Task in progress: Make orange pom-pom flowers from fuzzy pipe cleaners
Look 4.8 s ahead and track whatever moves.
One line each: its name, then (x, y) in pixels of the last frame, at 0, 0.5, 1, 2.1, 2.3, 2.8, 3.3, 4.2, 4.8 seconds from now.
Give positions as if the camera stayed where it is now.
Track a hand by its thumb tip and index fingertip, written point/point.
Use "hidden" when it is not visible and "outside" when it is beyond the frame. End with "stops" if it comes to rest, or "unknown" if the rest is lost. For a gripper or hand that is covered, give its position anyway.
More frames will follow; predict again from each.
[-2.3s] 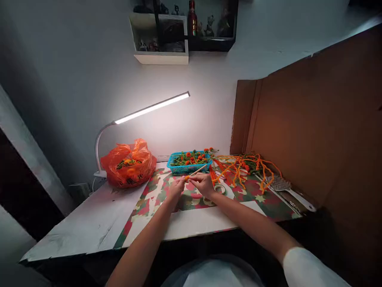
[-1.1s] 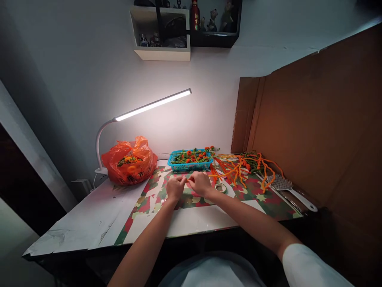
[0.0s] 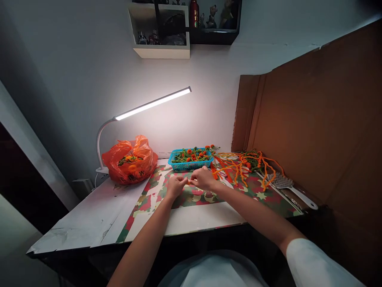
orange fuzzy pipe cleaner: (189, 182) (181, 178) (184, 179) (191, 178) (191, 179) (188, 174) (187, 174) (190, 180) (184, 176)
left hand: (186, 178)/(180, 185) (177, 173)/(177, 182) (183, 175)/(178, 182) (190, 177)/(184, 185) (192, 179)/(186, 185) (188, 174)/(184, 183) (186, 171)/(183, 180) (190, 179)/(182, 187) (183, 172)/(176, 182)
right hand: (189, 181)/(192, 183) (184, 181)/(181, 181) (185, 181)/(185, 183) (193, 175)/(195, 180) (194, 175)/(196, 179) (192, 176)/(189, 176) (192, 177)/(192, 180) (191, 178)/(195, 182) (189, 181)/(187, 182)

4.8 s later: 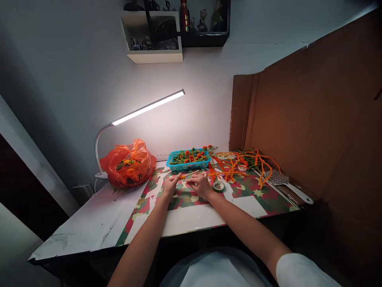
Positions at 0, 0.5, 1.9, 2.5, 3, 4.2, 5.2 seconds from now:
thin wooden stick: (189, 174) (190, 183) (190, 177) (190, 185) (191, 184) (191, 181) (189, 176)
orange fuzzy pipe cleaner: (182, 178) (185, 183) (182, 178) (187, 184) (189, 184) (190, 181) (187, 180)
left hand: (181, 173)/(174, 184) (182, 179)/(176, 186) (178, 175)/(175, 182) (182, 180)/(177, 186) (188, 183)/(182, 186) (188, 183)/(185, 185) (187, 178)/(186, 184)
right hand: (187, 182)/(185, 183) (189, 179)/(190, 182) (186, 180)/(185, 181) (191, 184)/(192, 183) (193, 184)/(195, 184) (196, 179)/(192, 179) (190, 183)/(190, 185)

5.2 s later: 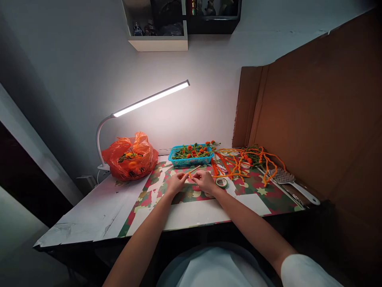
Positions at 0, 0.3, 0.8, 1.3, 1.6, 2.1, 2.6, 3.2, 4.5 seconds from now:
thin wooden stick: (192, 171) (191, 173) (196, 185) (193, 179) (193, 173) stops
orange fuzzy pipe cleaner: (189, 175) (188, 175) (193, 185) (191, 180) (191, 175) (191, 175) (187, 183) (189, 182) (191, 179)
left hand: (189, 174)/(188, 179) (190, 173)/(189, 181) (193, 186)/(187, 192) (192, 180)/(186, 187) (191, 173)/(189, 181) (192, 174)/(189, 183) (192, 177)/(187, 186) (193, 173)/(187, 186) (193, 174)/(188, 185)

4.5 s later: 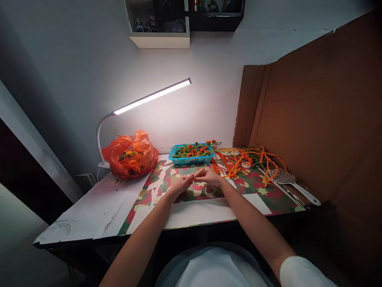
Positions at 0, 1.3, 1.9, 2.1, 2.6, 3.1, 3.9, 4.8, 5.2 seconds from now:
thin wooden stick: (195, 175) (196, 178) (200, 181) (201, 186) (196, 177) (200, 176) (196, 176) (198, 177) (196, 173)
orange fuzzy pipe cleaner: (192, 178) (195, 179) (197, 182) (198, 186) (194, 177) (197, 177) (195, 176) (197, 177) (195, 174)
left hand: (194, 173)/(189, 184) (195, 178)/(190, 185) (198, 180)/(192, 188) (200, 184)/(191, 191) (194, 175)/(187, 185) (195, 175)/(190, 185) (193, 174)/(186, 184) (195, 176)/(185, 185) (193, 173)/(186, 183)
right hand: (194, 181)/(192, 181) (197, 179)/(197, 182) (199, 186)/(202, 187) (201, 187)/(203, 187) (197, 178)/(197, 182) (201, 181)/(200, 182) (197, 179)/(195, 179) (199, 177)/(201, 179) (198, 177)/(197, 177)

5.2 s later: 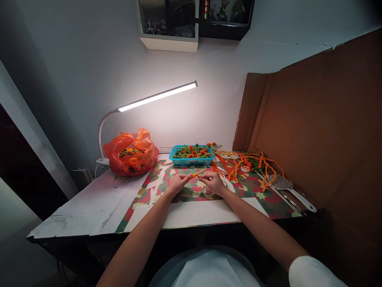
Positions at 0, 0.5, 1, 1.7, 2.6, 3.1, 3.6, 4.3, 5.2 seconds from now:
thin wooden stick: (196, 175) (200, 184) (197, 177) (198, 185) (196, 177) (198, 184) (198, 183) (196, 174) (198, 180)
orange fuzzy pipe cleaner: (195, 175) (198, 184) (196, 178) (197, 185) (195, 177) (198, 184) (198, 183) (196, 174) (198, 180)
left hand: (193, 174)/(185, 184) (196, 183)/(184, 188) (193, 177)/(183, 185) (194, 183)/(184, 189) (191, 176)/(184, 185) (193, 182)/(183, 188) (194, 181)/(183, 188) (191, 174)/(183, 183) (194, 178)/(184, 187)
right hand: (198, 178)/(197, 178) (200, 183)/(203, 184) (199, 180)/(196, 179) (200, 183)/(203, 183) (200, 181)/(198, 179) (201, 183)/(204, 184) (202, 179)/(203, 182) (202, 175)/(202, 177) (204, 176)/(203, 180)

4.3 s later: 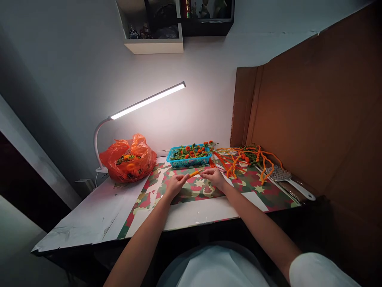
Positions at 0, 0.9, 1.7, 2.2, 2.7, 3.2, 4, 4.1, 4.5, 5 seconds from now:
thin wooden stick: (194, 174) (196, 180) (195, 173) (196, 175) (196, 174) (196, 176) (196, 176) (196, 176) (198, 176) (200, 183)
orange fuzzy pipe cleaner: (193, 174) (196, 180) (195, 173) (196, 175) (196, 174) (194, 177) (192, 180) (192, 179) (193, 180) (198, 184)
left hand: (189, 174)/(182, 184) (192, 178)/(183, 187) (190, 175)/(183, 184) (191, 176)/(184, 186) (192, 176)/(185, 185) (190, 174)/(187, 186) (196, 179)/(195, 180) (196, 179)/(196, 180) (196, 180)/(198, 182) (196, 186)/(195, 189)
right hand: (199, 174)/(200, 176) (202, 175)/(202, 179) (200, 173)/(199, 172) (201, 174)/(201, 173) (202, 173)/(202, 174) (198, 172)/(200, 176) (195, 175)/(196, 179) (196, 175)/(196, 179) (201, 178)/(201, 181) (201, 179)/(206, 181)

